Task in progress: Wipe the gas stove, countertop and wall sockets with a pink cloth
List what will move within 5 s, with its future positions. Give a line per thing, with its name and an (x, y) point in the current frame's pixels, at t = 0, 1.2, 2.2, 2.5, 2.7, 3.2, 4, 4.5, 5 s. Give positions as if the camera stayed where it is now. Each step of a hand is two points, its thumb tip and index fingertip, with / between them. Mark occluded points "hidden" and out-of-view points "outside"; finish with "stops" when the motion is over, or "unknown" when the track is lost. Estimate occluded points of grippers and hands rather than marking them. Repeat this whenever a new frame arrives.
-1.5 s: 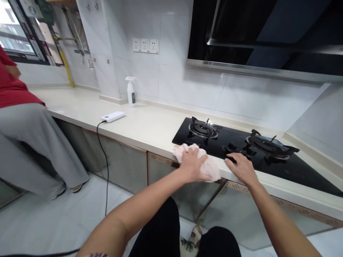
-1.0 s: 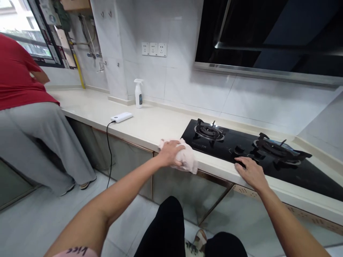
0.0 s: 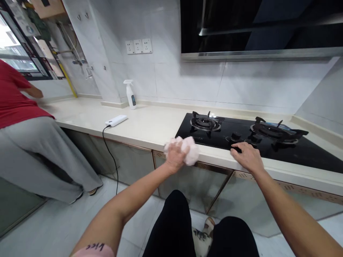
pink cloth: (183, 151) (133, 141) (227, 158) (229, 155) (230, 156) (210, 154) (328, 176) (262, 163) hidden
left hand: (185, 158)/(189, 148) (135, 147)/(135, 135) (235, 162)/(242, 157) (236, 162)/(239, 157) (226, 164)/(232, 156) (198, 149)/(200, 142) (195, 150)/(195, 140) (196, 149)/(195, 140) (198, 151)/(200, 142)
right hand: (233, 150)/(231, 148) (232, 148)/(231, 148) (245, 141)/(238, 145) (240, 165)/(246, 153) (220, 170)/(229, 153) (196, 158)/(200, 147) (316, 186)/(326, 176) (254, 171)/(252, 163) unknown

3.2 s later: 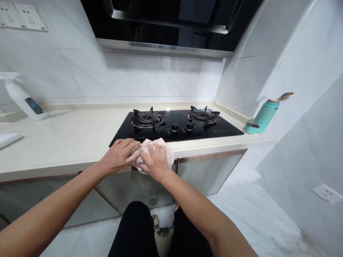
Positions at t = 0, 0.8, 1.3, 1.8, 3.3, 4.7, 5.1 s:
pink cloth: (154, 155) (232, 142) (196, 147) hidden (227, 161) hidden (190, 169)
left hand: (138, 155)/(140, 146) (137, 156)/(137, 145) (138, 155)/(137, 144) (141, 156)/(143, 145) (145, 160)/(146, 148) (149, 162)/(149, 149) (148, 161)/(149, 149)
right hand: (141, 165)/(142, 151) (227, 152)/(231, 143) (192, 157)/(189, 150) unknown

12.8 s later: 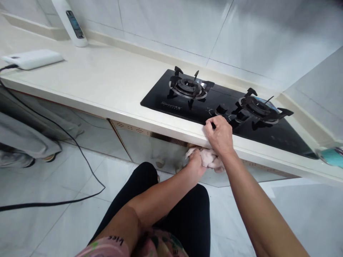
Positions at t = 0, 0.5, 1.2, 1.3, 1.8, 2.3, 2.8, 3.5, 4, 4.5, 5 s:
pink cloth: (206, 158) (147, 138) (195, 165) (184, 160) (117, 133) (169, 151) (181, 171) (172, 120) (172, 122) (147, 103) (131, 112)
left hand: (202, 148)/(205, 146) (142, 128)/(128, 128) (196, 152)/(182, 147) (181, 146)/(169, 144) (110, 126)/(96, 128) (169, 143)/(156, 139) (185, 160)/(182, 149) (190, 124)/(191, 111) (186, 126)/(189, 111) (152, 94)/(154, 88) (142, 103)/(144, 93)
right hand: (208, 123)/(206, 127) (208, 124)/(205, 127) (208, 124)/(205, 128) (207, 125)/(205, 128) (206, 126)/(204, 129) (205, 126)/(204, 129) (206, 125)/(204, 128) (203, 124)/(200, 127) (199, 127)/(198, 124) stops

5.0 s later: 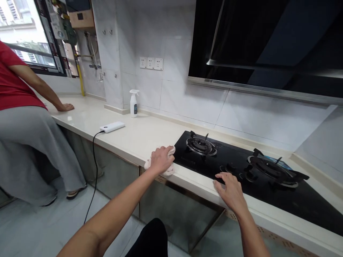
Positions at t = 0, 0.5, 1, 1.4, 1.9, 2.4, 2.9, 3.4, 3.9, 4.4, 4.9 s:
pink cloth: (161, 161) (178, 147) (176, 155) (206, 175) (187, 170) (139, 151) (193, 182) (213, 162) (210, 162) (206, 170) (268, 198)
left hand: (171, 156)/(172, 148) (182, 143)/(184, 137) (184, 153)/(183, 147) (222, 175)/(221, 169) (196, 170)/(198, 162) (147, 146)/(145, 140) (201, 180)/(201, 173) (227, 167)/(223, 153) (179, 155)/(178, 151) stops
right hand: (216, 181)/(215, 177) (217, 180)/(214, 177) (217, 180)/(215, 176) (231, 174)/(226, 174) (235, 175)/(230, 176) (242, 176)/(235, 176) (245, 176)/(236, 175) (241, 174)/(234, 175) (211, 162)/(212, 156) (203, 167)/(204, 163) (269, 195)/(269, 191)

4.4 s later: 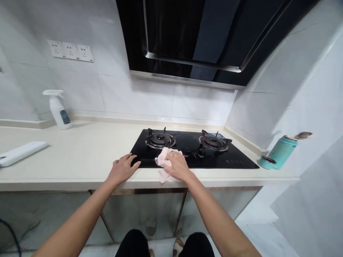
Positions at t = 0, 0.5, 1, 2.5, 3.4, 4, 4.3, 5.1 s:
pink cloth: (169, 164) (215, 166) (222, 164) (175, 170) (219, 172) (152, 178) (177, 180) (225, 179)
right hand: (165, 163)/(166, 158) (215, 164)/(215, 161) (220, 165)/(220, 161) (171, 173)/(174, 172) (215, 174)/(219, 172) (154, 192)/(150, 175) (184, 192)/(181, 181) (232, 187)/(227, 174)

